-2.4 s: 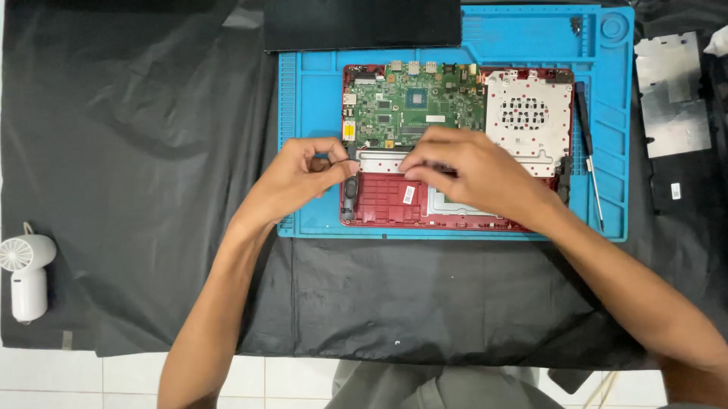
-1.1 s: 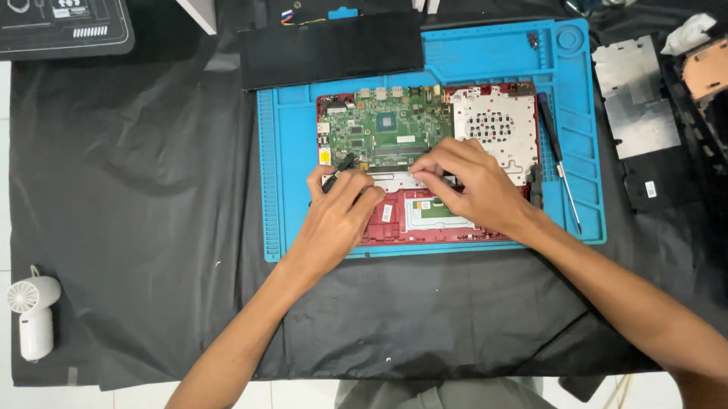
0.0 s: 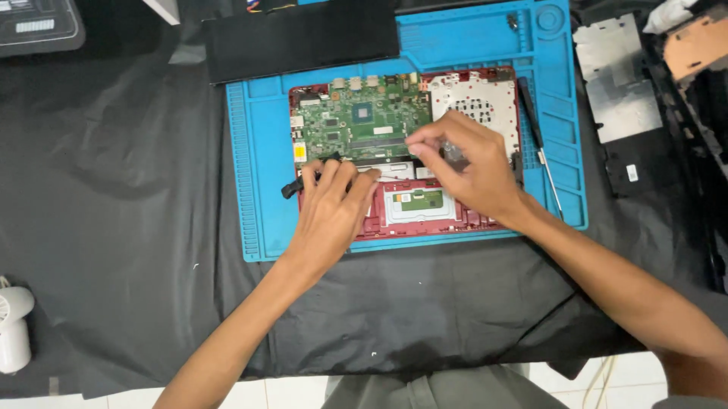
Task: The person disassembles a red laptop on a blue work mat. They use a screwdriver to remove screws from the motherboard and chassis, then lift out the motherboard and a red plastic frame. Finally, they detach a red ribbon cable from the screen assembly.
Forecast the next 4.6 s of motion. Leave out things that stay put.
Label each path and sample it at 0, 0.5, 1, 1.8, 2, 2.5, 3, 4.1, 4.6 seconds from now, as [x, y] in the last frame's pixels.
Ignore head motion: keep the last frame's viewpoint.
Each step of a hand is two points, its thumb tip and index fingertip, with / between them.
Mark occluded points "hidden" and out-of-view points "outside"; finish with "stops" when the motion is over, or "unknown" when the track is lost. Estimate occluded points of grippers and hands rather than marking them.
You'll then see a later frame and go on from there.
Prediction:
black laptop speaker: [303, 182] [320, 184] [320, 184] [320, 184] [320, 184] [320, 184] [320, 184] [324, 173] [344, 188]
black laptop speaker: [518, 170] [518, 170] [518, 170] [518, 170] [518, 170] [526, 189] [527, 188] [495, 171] [346, 182]
left hand: [373, 190]/[376, 172] [410, 192]/[410, 176] [421, 198]/[427, 182] [440, 183]/[445, 175] [456, 178]/[456, 172] [448, 195]/[457, 186] [478, 181]/[476, 177] [308, 204]/[310, 169] [341, 194]/[345, 172]
right hand: [416, 150]/[415, 141] [480, 160]/[481, 151] [471, 172]/[473, 163] [516, 129]/[518, 121] [513, 133]/[515, 127] [531, 151]/[530, 138] [524, 162]/[522, 142] [509, 154]/[497, 137] [359, 158]/[353, 150]

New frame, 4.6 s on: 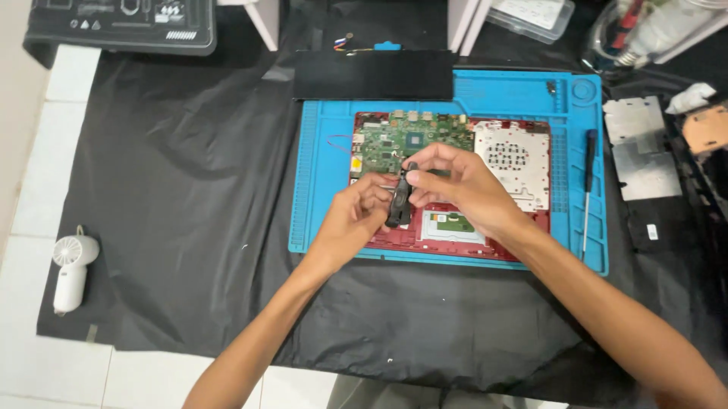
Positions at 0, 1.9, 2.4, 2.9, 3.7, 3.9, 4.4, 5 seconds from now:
black laptop speaker: [392, 204] [280, 88] stops
black laptop speaker: [403, 193] [291, 85] stops
right hand: [415, 178]/[409, 172] [618, 162]/[621, 141] [604, 160]/[608, 141] [559, 201]/[547, 187] [515, 235]/[487, 213] [512, 239]/[490, 213] [528, 207]/[516, 194] [410, 137]/[391, 119]

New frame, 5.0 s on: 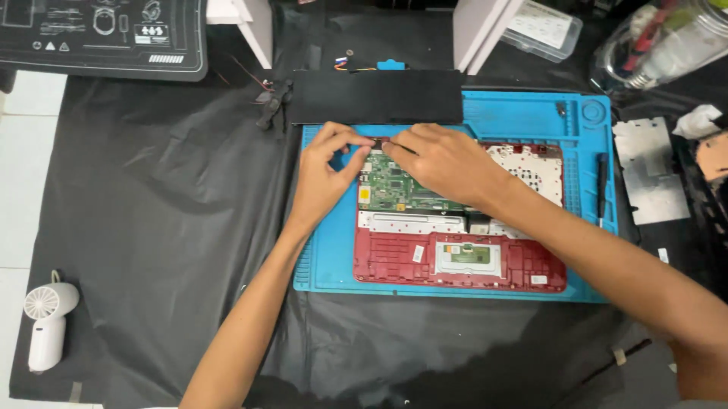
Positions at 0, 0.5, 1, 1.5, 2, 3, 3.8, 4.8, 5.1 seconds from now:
green motherboard: [398, 185] [398, 185] [398, 185] [398, 185] [398, 185] [398, 185] [398, 185] [422, 177] [421, 177]
display cable with connector: [379, 149] [382, 148] [383, 149] [382, 149] [378, 148] [383, 121] [381, 131] [385, 156] [385, 156]
left hand: [366, 152]/[368, 140] [371, 156]/[373, 144] [370, 156]/[372, 144] [370, 158]/[371, 145] [370, 158]/[371, 146] [362, 149]/[364, 140] [364, 152]/[367, 144] [345, 179]/[348, 151] [346, 180]/[350, 152]
right hand: [410, 163]/[390, 145] [407, 165]/[401, 150] [405, 167]/[406, 155] [405, 161]/[401, 151] [403, 157]/[403, 149] [390, 127]/[395, 118] [391, 134]/[397, 128] [514, 172]/[492, 162] [515, 168]/[493, 164]

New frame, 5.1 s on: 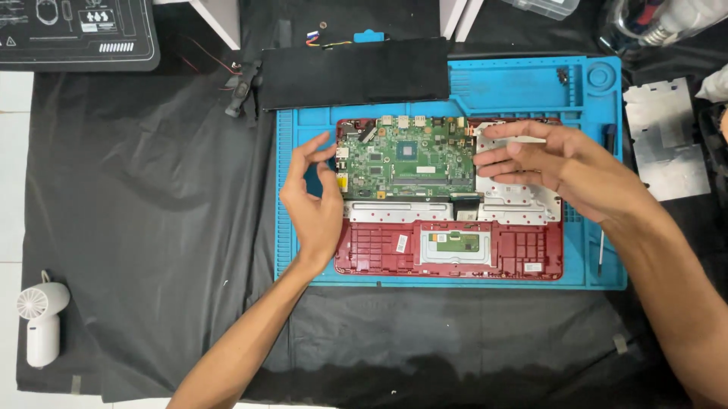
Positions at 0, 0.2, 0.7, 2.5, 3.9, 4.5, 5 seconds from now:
green motherboard: [406, 158] [408, 153] [402, 157] [350, 72] stops
black-handled screwdriver: [610, 142] [610, 142] [610, 142] [610, 142] [624, 183] [614, 191] [608, 190]
left hand: [324, 167]/[325, 135] [322, 164]/[326, 136] [319, 160]/[324, 140] [274, 79]/[272, 62] [353, 178]/[346, 146] [351, 180]/[350, 149] [357, 185]/[357, 151]
right hand: [511, 143]/[487, 138] [511, 143]/[485, 139] [503, 156]/[476, 148] outside [634, 187]/[618, 203] [624, 196]/[613, 215] [619, 200]/[605, 218]

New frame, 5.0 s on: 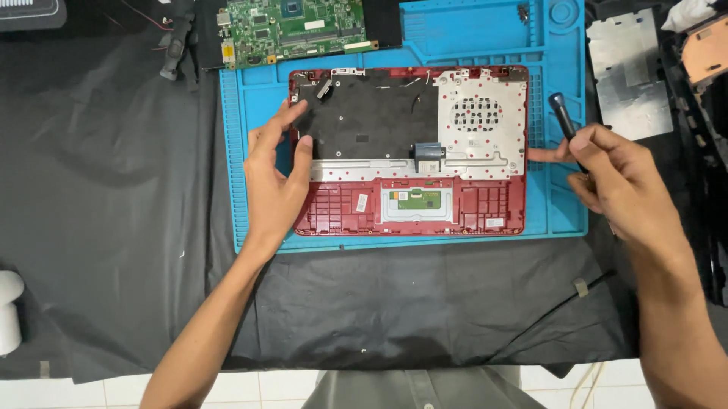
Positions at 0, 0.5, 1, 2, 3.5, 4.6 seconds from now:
black-handled screwdriver: [569, 131] [548, 144] [554, 127] outside outside outside
left hand: [306, 142]/[302, 104] [395, 234]/[396, 217] [402, 232]/[404, 215] [560, 9]/outside [563, 25]/[581, 13] [553, 60]/outside
right hand: [579, 140]/[565, 160] [559, 158]/[547, 174] [561, 148]/[550, 153] outside outside outside

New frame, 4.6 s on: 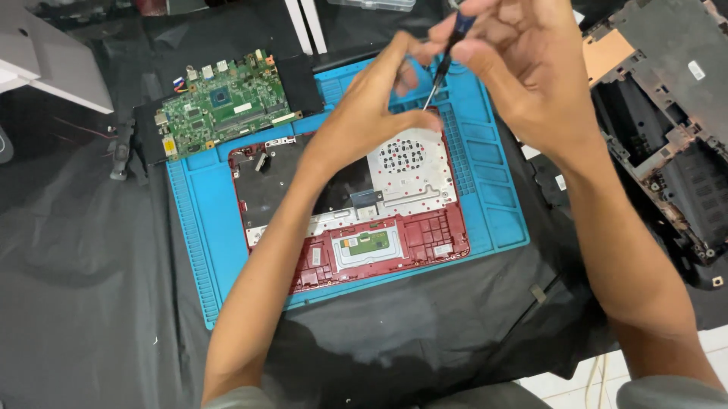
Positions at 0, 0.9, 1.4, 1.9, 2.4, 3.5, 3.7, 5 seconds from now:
black-handled screwdriver: [446, 62] [494, 56] [499, 59] [478, 43] [235, 97] [175, 119] [187, 118] [180, 124]
left hand: [444, 119]/[424, 62] [396, 110]/[382, 101] [400, 71]/[407, 55] [206, 146]/[209, 140] [229, 166]/[228, 139] [245, 166]/[248, 155] [240, 167]/[246, 154] [254, 167]/[249, 155]
right hand: [455, 56]/[474, 13] [489, 48]/outside [492, 50]/outside [482, 54]/outside [253, 100]/[256, 54] [175, 102]/[146, 60] [183, 104]/[186, 70] [184, 122]/[171, 85]

